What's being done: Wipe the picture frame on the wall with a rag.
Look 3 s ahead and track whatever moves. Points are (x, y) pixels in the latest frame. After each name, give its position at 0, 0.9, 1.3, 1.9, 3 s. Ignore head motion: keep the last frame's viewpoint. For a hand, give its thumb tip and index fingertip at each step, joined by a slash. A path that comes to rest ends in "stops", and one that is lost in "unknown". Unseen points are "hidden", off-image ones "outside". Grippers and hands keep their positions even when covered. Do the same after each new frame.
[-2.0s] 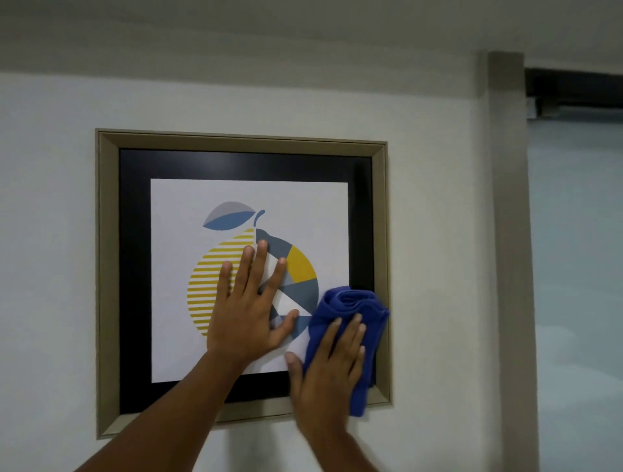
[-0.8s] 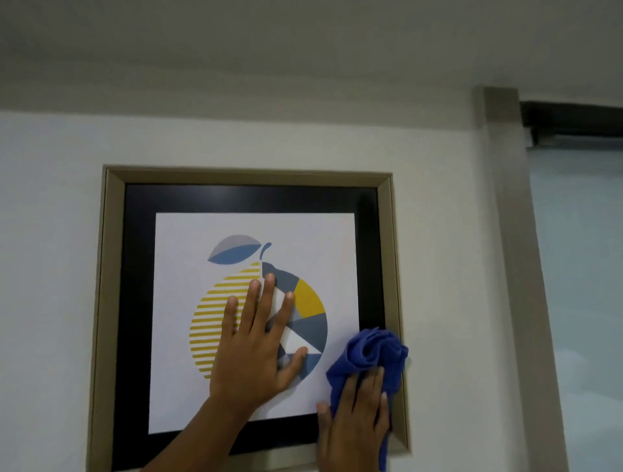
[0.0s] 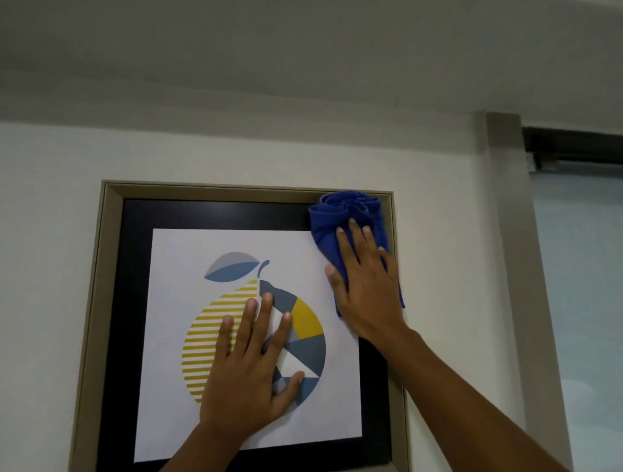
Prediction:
blue rag: (352, 245) (373, 264) (373, 295) (381, 385) hidden
right hand: (328, 262)/(341, 227) (357, 272)/(368, 246) (354, 308)/(372, 285) (352, 404)/(376, 370) unknown

